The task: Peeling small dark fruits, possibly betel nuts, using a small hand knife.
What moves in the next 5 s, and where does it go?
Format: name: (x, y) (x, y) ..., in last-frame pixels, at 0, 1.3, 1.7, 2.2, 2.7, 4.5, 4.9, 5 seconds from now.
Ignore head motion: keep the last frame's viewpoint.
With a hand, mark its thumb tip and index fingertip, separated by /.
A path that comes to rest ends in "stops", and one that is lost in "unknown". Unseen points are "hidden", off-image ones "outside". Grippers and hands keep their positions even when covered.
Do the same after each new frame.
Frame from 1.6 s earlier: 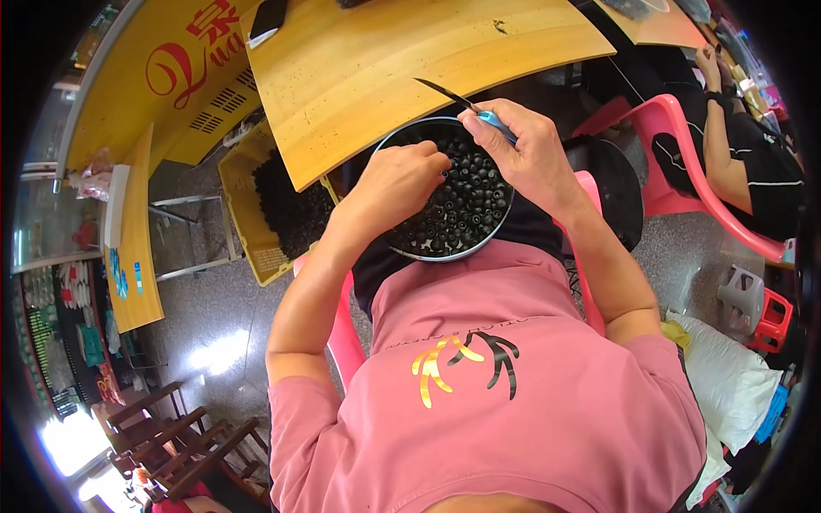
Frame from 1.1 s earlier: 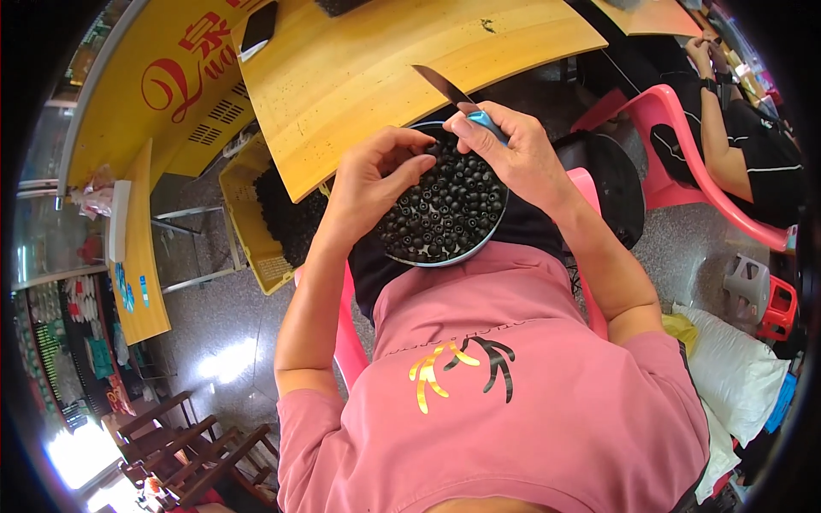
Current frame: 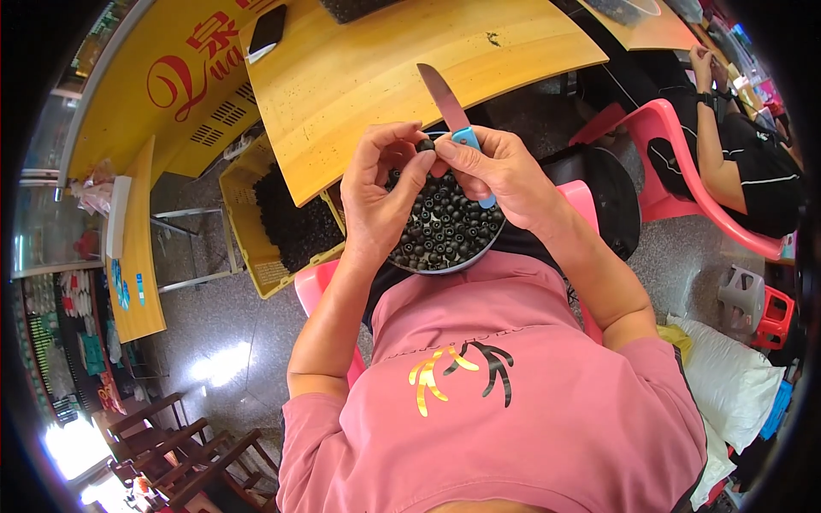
small knife with blue handle: (460, 128) (443, 157) (444, 146) (443, 131) (482, 109) (471, 124) (449, 154) (448, 153)
small dark round fruit: (426, 146) (420, 149) (422, 159) (417, 163) hidden hidden hidden hidden
left hand: (427, 161)/(414, 127) (422, 163)/(418, 147) (425, 175)/(421, 160) (423, 172)/(420, 158) (263, 167)/(250, 155) (437, 161)/(440, 146) (426, 159)/(425, 145) (424, 158)/(424, 144)
right hand: (445, 146)/(436, 154) (446, 159)/(448, 144) (450, 148)/(451, 134) (431, 153)/(428, 156) (470, 125)/(463, 128) (450, 150)/(449, 148) (449, 158)/(454, 144) (448, 159)/(454, 144)

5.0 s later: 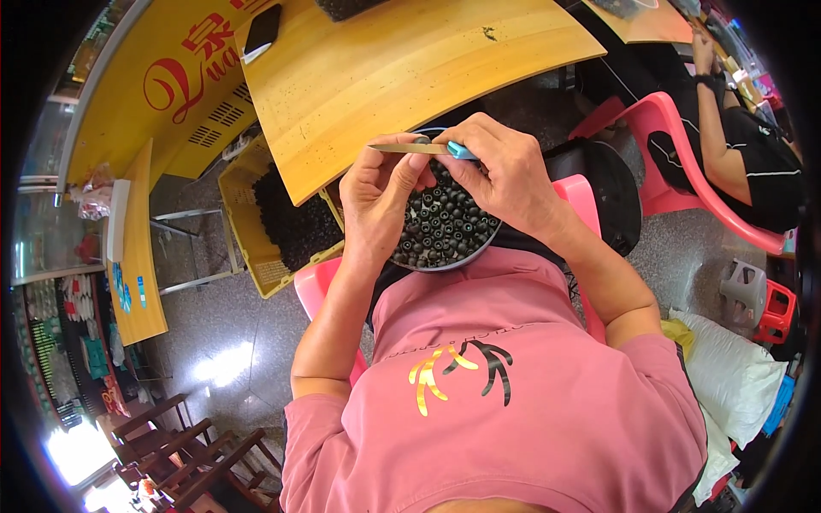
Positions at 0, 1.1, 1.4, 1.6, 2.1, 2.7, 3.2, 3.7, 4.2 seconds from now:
small knife with blue handle: (445, 149) (420, 115) (432, 114) (457, 103) (490, 105) (493, 109) (471, 116) stops
small dark round fruit: (422, 142) (386, 145) (399, 155) (313, 138) hidden hidden hidden hidden hidden
left hand: (421, 154)/(421, 141) (386, 156)/(384, 140) (394, 164)/(393, 147) (317, 148)/(307, 137) (444, 195)/(453, 182) (448, 194)/(446, 176) (435, 161)/(432, 137) (436, 156)/(425, 142) (438, 163)/(429, 146)
right hand: (445, 155)/(450, 139) (405, 137)/(418, 146) (414, 139)/(409, 148) (443, 124)/(434, 130) (477, 121)/(468, 126) (478, 124)/(472, 134) (440, 142)/(439, 140) (448, 135)/(440, 138) (448, 139)/(443, 145)

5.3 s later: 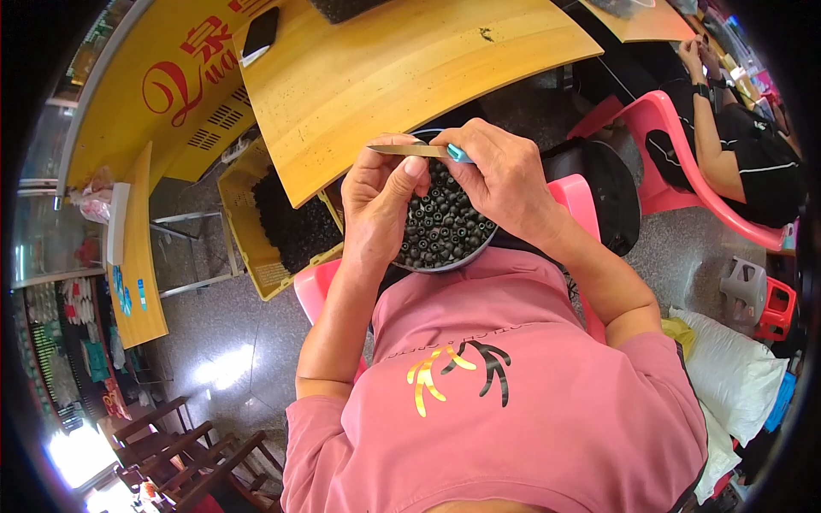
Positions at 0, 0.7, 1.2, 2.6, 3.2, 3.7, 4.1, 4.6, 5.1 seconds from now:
small knife with blue handle: (445, 151) (453, 127) (435, 146) (447, 119) (489, 95) (501, 105) (500, 108) (495, 113) (482, 122)
small dark round fruit: (418, 146) (421, 155) (399, 139) (418, 155) hidden hidden hidden hidden hidden
left hand: (416, 159)/(417, 143) (425, 166)/(418, 149) (401, 153)/(391, 136) (419, 168)/(412, 150) (234, 171)/(213, 162) (445, 178)/(449, 168) (449, 185)/(449, 174) (436, 202)/(430, 191) (431, 163)/(437, 147)
right hand: (449, 153)/(449, 140) (434, 141)/(432, 159) (434, 154)/(439, 142) (427, 138)/(417, 149) (465, 109)/(459, 129) (484, 115)/(475, 130) (482, 116)/(475, 134) (476, 121)/(470, 139) (459, 136)/(453, 144)

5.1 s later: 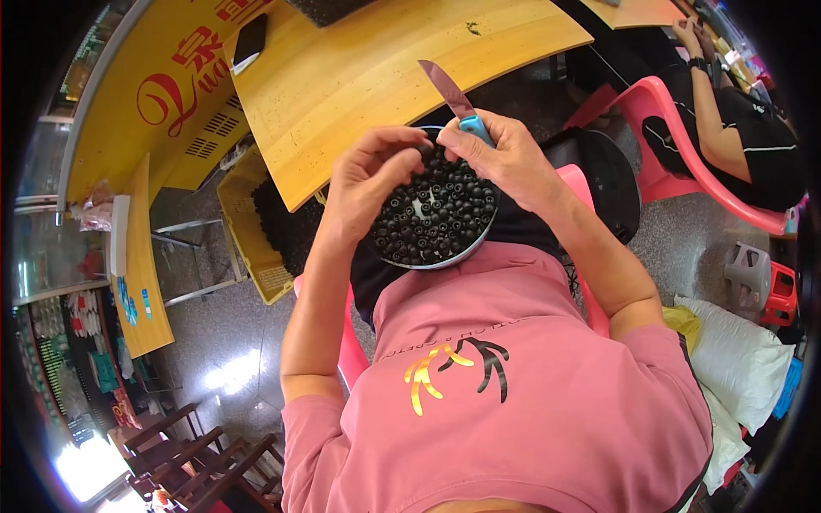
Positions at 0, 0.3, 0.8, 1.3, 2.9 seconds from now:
small knife with blue handle: (468, 118) (456, 112) (456, 111) (455, 110) (435, 147)
small dark round fruit: (425, 150) (410, 135) (413, 141) (414, 135) (406, 142)
left hand: (420, 162)/(426, 146) (407, 150)/(402, 125) (418, 154)/(414, 129) (413, 148)/(413, 123) (407, 157)/(399, 142)
right hand: (446, 133)/(442, 142) (429, 135)/(421, 132) (424, 138)/(426, 139) (425, 140)/(424, 130) (439, 152)/(440, 138)

